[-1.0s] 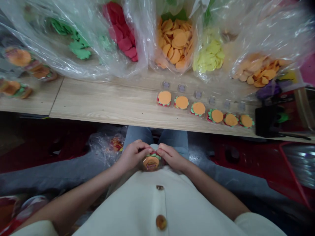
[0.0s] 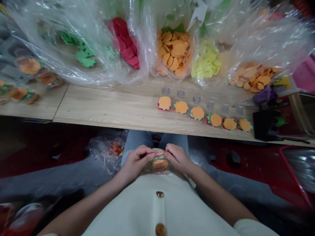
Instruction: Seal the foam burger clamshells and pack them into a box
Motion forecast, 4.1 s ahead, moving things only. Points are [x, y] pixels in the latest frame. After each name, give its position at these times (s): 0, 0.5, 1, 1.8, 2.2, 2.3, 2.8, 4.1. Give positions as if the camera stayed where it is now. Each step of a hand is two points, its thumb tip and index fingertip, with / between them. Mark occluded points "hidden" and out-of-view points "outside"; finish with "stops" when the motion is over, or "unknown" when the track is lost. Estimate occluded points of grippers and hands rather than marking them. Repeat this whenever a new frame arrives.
foam burger in clear clamshell: [159, 163] [157, 149] [159, 127] [158, 157] [159, 163] [160, 165] [161, 171] [215, 111]
left hand: [154, 155]/[157, 156] [155, 146]/[154, 141] [156, 130]/[150, 120] [152, 148]/[153, 147] [154, 153]/[158, 154] [156, 155]/[160, 156] [162, 161]/[163, 162] [202, 107]/[205, 110]
right hand: [163, 154]/[168, 159] [159, 133]/[164, 140] [159, 140]/[154, 142] [166, 154]/[168, 158] [166, 160]/[169, 166] [163, 159]/[167, 163] [162, 165]/[165, 169] [293, 130]/[285, 135]

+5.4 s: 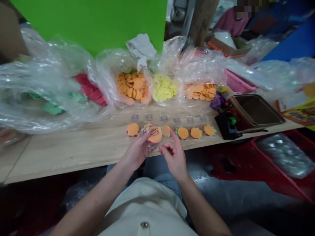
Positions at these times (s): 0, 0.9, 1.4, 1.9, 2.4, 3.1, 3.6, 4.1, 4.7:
foam burger in clear clamshell: [154, 135] [131, 136] outside outside outside stops
foam burger in clear clamshell: [133, 130] [133, 130] [133, 130] [133, 130] [130, 131] [128, 139] [128, 148] [128, 138] [125, 141]
left hand: [151, 133]/[154, 127] [113, 143]/[116, 132] outside outside/[2, 122] [123, 134]/[124, 137] [117, 138]/[119, 139] [116, 148]/[118, 144] [122, 143]/[115, 138] [124, 141]/[119, 136]
right hand: [163, 148]/[170, 132] [128, 148]/[127, 152] [75, 170]/[74, 164] [122, 154]/[120, 156] [133, 111]/[133, 111] [125, 126]/[130, 130] [121, 127]/[131, 135] [138, 127]/[138, 137] [135, 131]/[134, 139]

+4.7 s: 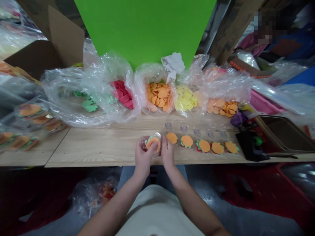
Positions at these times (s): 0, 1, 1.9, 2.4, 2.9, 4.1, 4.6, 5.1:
foam burger in clear clamshell: [153, 144] [153, 186] [158, 200] [160, 202] [153, 205] [177, 139] [173, 138] [168, 138]
left hand: [157, 143]/[150, 138] [144, 178]/[144, 174] [154, 186]/[156, 185] [158, 188]/[159, 189] [154, 199]/[159, 194] [169, 138]/[172, 137] unknown
right hand: [165, 135]/[161, 143] [163, 177]/[167, 188] [165, 190]/[171, 195] [166, 193]/[171, 198] [159, 202]/[162, 206] [260, 150]/[253, 152] [271, 148]/[271, 150] [260, 160]/[254, 161]

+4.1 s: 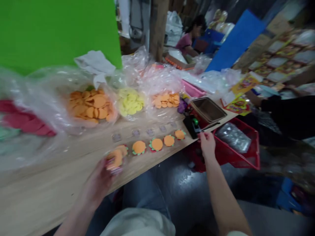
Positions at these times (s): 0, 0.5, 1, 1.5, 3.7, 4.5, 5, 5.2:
foam burger in clear clamshell: [115, 161] [107, 162] [99, 164] [94, 167] outside outside stops
foam burger in clear clamshell: [123, 151] [123, 151] [123, 151] [123, 151] [123, 151] [105, 167] [106, 191] [105, 212]
right hand: [196, 132]/[193, 135] [204, 126]/[204, 128] [198, 141]/[196, 142] [102, 191]/[103, 171] [99, 182]/[101, 183] [112, 187]/[98, 179] [96, 166]/[108, 172] [94, 185]/[107, 192]

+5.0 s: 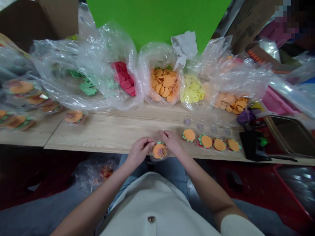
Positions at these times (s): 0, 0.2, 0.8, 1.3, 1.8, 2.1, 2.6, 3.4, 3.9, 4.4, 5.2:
foam burger in clear clamshell: [159, 151] [157, 164] [155, 163] [158, 165] [156, 181] [153, 169] [158, 178] [162, 155] [159, 150] [157, 166] [157, 186]
left hand: [155, 143]/[155, 144] [151, 156]/[151, 159] [156, 165]/[153, 154] [155, 159]/[156, 155] [153, 171]/[152, 171] [156, 171]/[152, 161] [156, 167]/[155, 168] [160, 166]/[152, 152] [149, 153]/[150, 153] [158, 170]/[156, 154] [154, 172]/[157, 167]
right hand: [160, 130]/[164, 139] [157, 142]/[161, 152] [164, 147]/[161, 156] [165, 147]/[165, 158] [153, 160]/[156, 169] [165, 156]/[161, 163] [165, 159]/[166, 170] [176, 151]/[169, 157] [170, 150]/[165, 157] [162, 147]/[165, 157] [160, 170]/[165, 178]

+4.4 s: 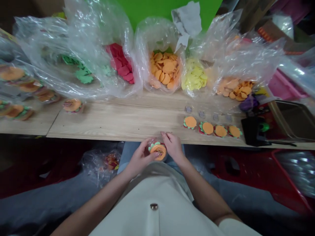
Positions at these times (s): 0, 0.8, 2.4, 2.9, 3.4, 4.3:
foam burger in clear clamshell: [158, 151] [158, 169] [153, 179] [151, 166] [150, 153] [156, 123]
left hand: [159, 154]/[156, 140] [156, 156]/[158, 152] [147, 168]/[147, 172] unknown
right hand: [163, 133]/[165, 143] [161, 154]/[166, 161] [159, 168]/[165, 176] unknown

